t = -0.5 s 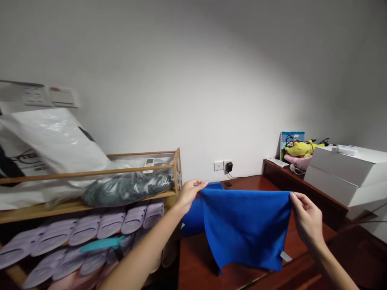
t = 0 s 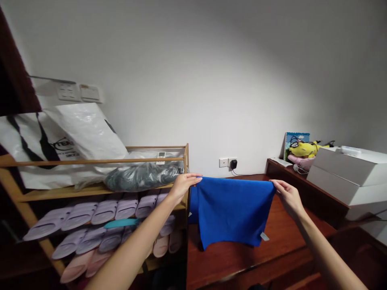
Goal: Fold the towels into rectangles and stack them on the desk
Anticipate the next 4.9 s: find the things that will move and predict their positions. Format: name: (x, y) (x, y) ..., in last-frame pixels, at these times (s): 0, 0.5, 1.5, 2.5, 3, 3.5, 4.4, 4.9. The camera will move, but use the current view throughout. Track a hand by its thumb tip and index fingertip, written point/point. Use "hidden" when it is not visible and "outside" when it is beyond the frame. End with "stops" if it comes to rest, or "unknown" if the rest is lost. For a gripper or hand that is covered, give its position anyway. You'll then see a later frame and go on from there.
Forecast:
plain blue towel: (233, 209) (226, 207) (224, 225) (215, 220) (216, 220) (215, 220) (216, 222) (218, 226)
stack of folded blue and grey towels: (193, 208) (193, 208) (193, 208) (193, 208) (193, 208) (193, 208) (213, 195) (214, 200)
left hand: (203, 180)/(202, 177) (195, 182)/(193, 182) (192, 207)/(188, 213) (211, 211)/(211, 202) (211, 235)/(210, 220) (209, 236)/(209, 221) (208, 227)/(206, 214) unknown
right hand: (275, 183)/(270, 182) (266, 185)/(265, 181) (254, 201)/(255, 204) (215, 209)/(215, 202) (225, 225)/(226, 212) (226, 222)/(228, 209) (226, 221)/(228, 210) unknown

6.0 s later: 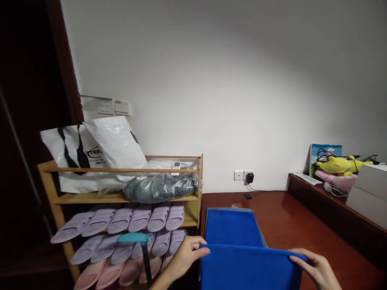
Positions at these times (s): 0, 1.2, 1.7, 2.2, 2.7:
plain blue towel: (249, 268) (238, 240) (234, 239) (236, 249) (237, 258)
left hand: (210, 251)/(206, 253) (215, 198)/(213, 200) (224, 210)/(222, 204) (227, 225)/(222, 217) (233, 249)/(230, 230)
right hand: (292, 260)/(288, 257) (261, 202)/(262, 204) (245, 210)/(246, 205) (241, 229)/(246, 219) (237, 240)/(241, 228)

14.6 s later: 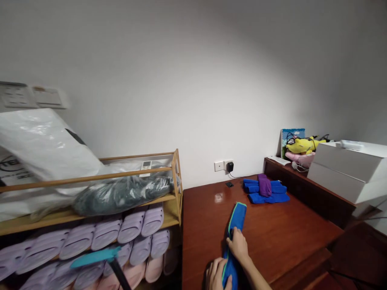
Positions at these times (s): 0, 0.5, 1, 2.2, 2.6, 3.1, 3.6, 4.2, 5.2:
blue towel with green trim: (233, 242) (230, 251) (235, 246) (230, 252) (241, 246) (238, 250) (245, 251) (250, 249) (248, 241)
left hand: (228, 277)/(228, 261) (228, 260)/(234, 259) (244, 262)/(243, 247) (186, 278)/(189, 251) (231, 257)/(226, 240) (204, 272)/(207, 248) (201, 271)/(203, 251) (221, 257)/(228, 249) (206, 224)/(207, 214)
right hand: (229, 238)/(230, 233) (241, 243)/(243, 249) (236, 248)/(236, 234) (247, 249)/(249, 233) (260, 253)/(259, 237) (273, 252)/(268, 237) (289, 254)/(283, 240) (273, 229)/(273, 224) (264, 225)/(265, 216)

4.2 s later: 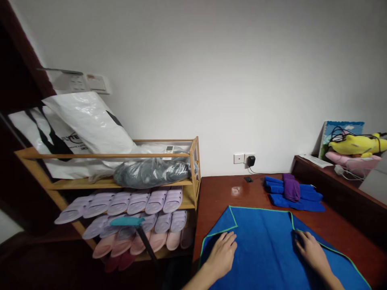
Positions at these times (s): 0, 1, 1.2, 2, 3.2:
blue towel with green trim: (266, 254) (264, 244) (263, 246) (255, 239) (262, 239)
left hand: (233, 254)/(241, 247) (219, 215)/(221, 205) (220, 214)/(220, 200) (216, 230)/(217, 216) (221, 276)/(224, 252)
right hand: (297, 239)/(297, 232) (286, 232)/(287, 221) (286, 231)/(288, 221) (282, 213)/(285, 205) (314, 276)/(308, 253)

